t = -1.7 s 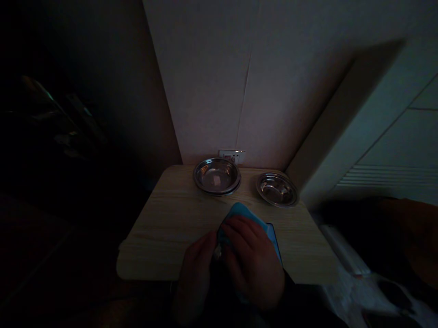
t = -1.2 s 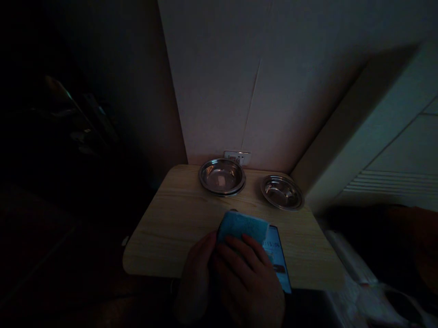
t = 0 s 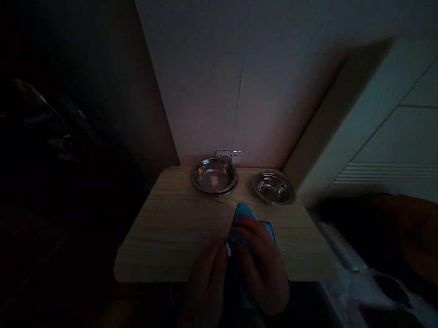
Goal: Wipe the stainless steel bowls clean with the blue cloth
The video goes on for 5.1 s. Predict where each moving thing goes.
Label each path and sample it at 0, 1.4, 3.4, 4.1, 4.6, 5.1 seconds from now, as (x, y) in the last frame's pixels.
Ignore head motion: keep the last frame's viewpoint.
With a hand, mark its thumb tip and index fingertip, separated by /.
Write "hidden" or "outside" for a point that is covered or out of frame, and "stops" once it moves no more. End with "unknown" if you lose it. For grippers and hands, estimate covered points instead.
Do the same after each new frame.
stainless steel bowl: (233, 255) (227, 254) (217, 249) (228, 260) (234, 253) (230, 254)
blue cloth: (243, 230) (241, 244) (234, 237) (246, 255) (254, 252) (252, 248)
left hand: (222, 254)/(223, 244) (206, 261)/(206, 252) (202, 249)/(205, 247) (208, 279)/(205, 265) (212, 264)/(212, 258) (206, 272)/(204, 263)
right hand: (241, 239)/(231, 227) (234, 234)/(224, 224) (217, 277)/(206, 258) (242, 244)/(234, 227) (248, 224)/(241, 217) (245, 236)/(237, 224)

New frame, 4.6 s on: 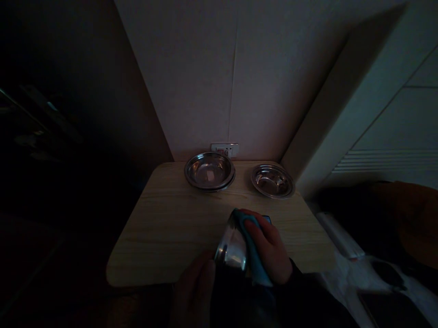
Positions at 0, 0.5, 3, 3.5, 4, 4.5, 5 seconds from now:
stainless steel bowl: (231, 251) (228, 251) hidden hidden (222, 234) (225, 239) (231, 246)
blue cloth: (253, 248) (250, 245) (237, 222) (239, 239) (240, 239) (261, 264) (258, 265)
left hand: (208, 263)/(209, 255) (203, 272)/(201, 261) unknown
right hand: (246, 219)/(238, 212) (243, 233)/(234, 220) (221, 262)/(211, 241) (223, 282)/(208, 265) (229, 281)/(213, 264) (256, 242)/(249, 220) (257, 246)/(252, 222)

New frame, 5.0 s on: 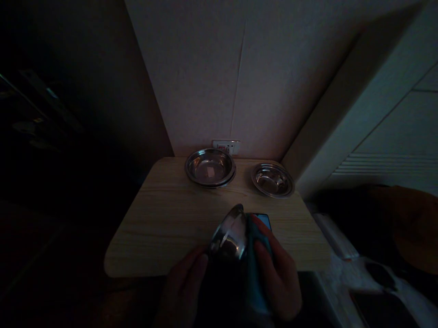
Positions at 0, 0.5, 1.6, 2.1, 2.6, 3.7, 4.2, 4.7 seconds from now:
stainless steel bowl: (229, 241) (207, 250) (210, 244) (215, 234) (215, 223) (216, 229) (216, 236) (216, 232)
blue cloth: (256, 261) (229, 229) (245, 247) (240, 252) (237, 231) (236, 237) (232, 247) (231, 246)
left hand: (202, 258)/(204, 251) (194, 249)/(194, 244) (187, 224)/(202, 219) (192, 225)/(204, 216) (197, 229)/(203, 220) (201, 238)/(207, 228) (204, 240)/(210, 231) unknown
right hand: (256, 242)/(251, 219) (218, 254)/(211, 230) (241, 235)/(235, 214) (238, 262)/(233, 236) (218, 267)/(208, 247) (220, 274)/(208, 263) (225, 275)/(210, 260) (227, 247)/(219, 227)

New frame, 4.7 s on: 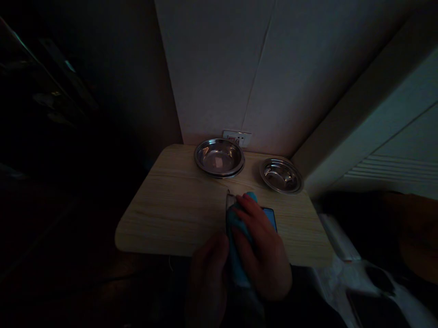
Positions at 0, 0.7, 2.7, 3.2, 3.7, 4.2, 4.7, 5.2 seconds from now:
stainless steel bowl: (225, 221) (225, 215) (212, 232) (221, 227) (228, 231) (234, 235) (238, 253) (240, 285)
blue cloth: (240, 235) (238, 230) (247, 231) (256, 242) (261, 247) (281, 258) (288, 268) (260, 270)
right hand: (235, 236)/(229, 215) (225, 253)/(218, 228) (242, 225)/(233, 207) (250, 255)/(258, 230) (236, 277)/(236, 256) (282, 247)/(281, 228) (283, 250)/(274, 235) (258, 265)/(237, 247)

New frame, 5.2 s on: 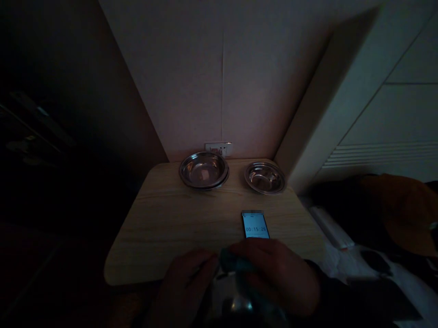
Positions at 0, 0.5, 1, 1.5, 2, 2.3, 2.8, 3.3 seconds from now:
stainless steel bowl: (230, 296) (232, 292) (232, 294) (234, 297) (240, 299) (226, 289) (235, 299) (229, 296)
blue cloth: (248, 276) (253, 267) (254, 268) (254, 268) (252, 265) (255, 266) (243, 265) (246, 267)
left hand: (215, 259)/(217, 261) (217, 248)/(220, 261) (217, 249)/(220, 261) (220, 251)/(224, 265) (217, 250)/(220, 262) (208, 247)/(210, 259) (218, 250)/(221, 262) (213, 249)/(215, 261)
right hand: (245, 272)/(224, 257) (252, 262)/(231, 250) (250, 263)/(231, 252) (247, 263)/(230, 256) (245, 261)/(230, 254) (241, 260)/(229, 245) (233, 265)/(225, 250) (234, 264)/(227, 251)

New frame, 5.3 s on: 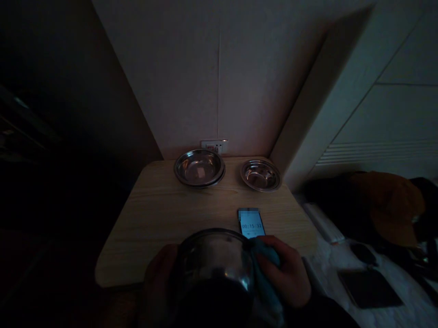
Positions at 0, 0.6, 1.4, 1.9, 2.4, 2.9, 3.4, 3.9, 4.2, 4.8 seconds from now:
stainless steel bowl: (214, 272) (223, 284) (229, 295) (224, 288) (216, 279) (219, 282) (230, 285) (227, 306) (223, 300) (216, 282)
blue cloth: (266, 272) (267, 275) (238, 264) (247, 265) (253, 264) (251, 263) (266, 275) (255, 291) (250, 285) (262, 276)
left hand: (177, 244)/(185, 258) (200, 244)/(204, 257) (213, 252)/(217, 260) (205, 251)/(208, 261) (190, 247)/(193, 257) (195, 248)/(197, 260) (203, 249)/(205, 239) (223, 264)/(227, 273) (210, 257)/(210, 264) (192, 245)/(193, 257)
right hand: (256, 253)/(249, 245) (261, 266)/(248, 255) (232, 263)/(222, 253) (238, 258)/(225, 250) (241, 250)/(230, 243) (240, 252)/(229, 244) (254, 259)/(245, 252) (245, 281)/(232, 269) (244, 276)/(229, 261) (249, 257)/(239, 248)

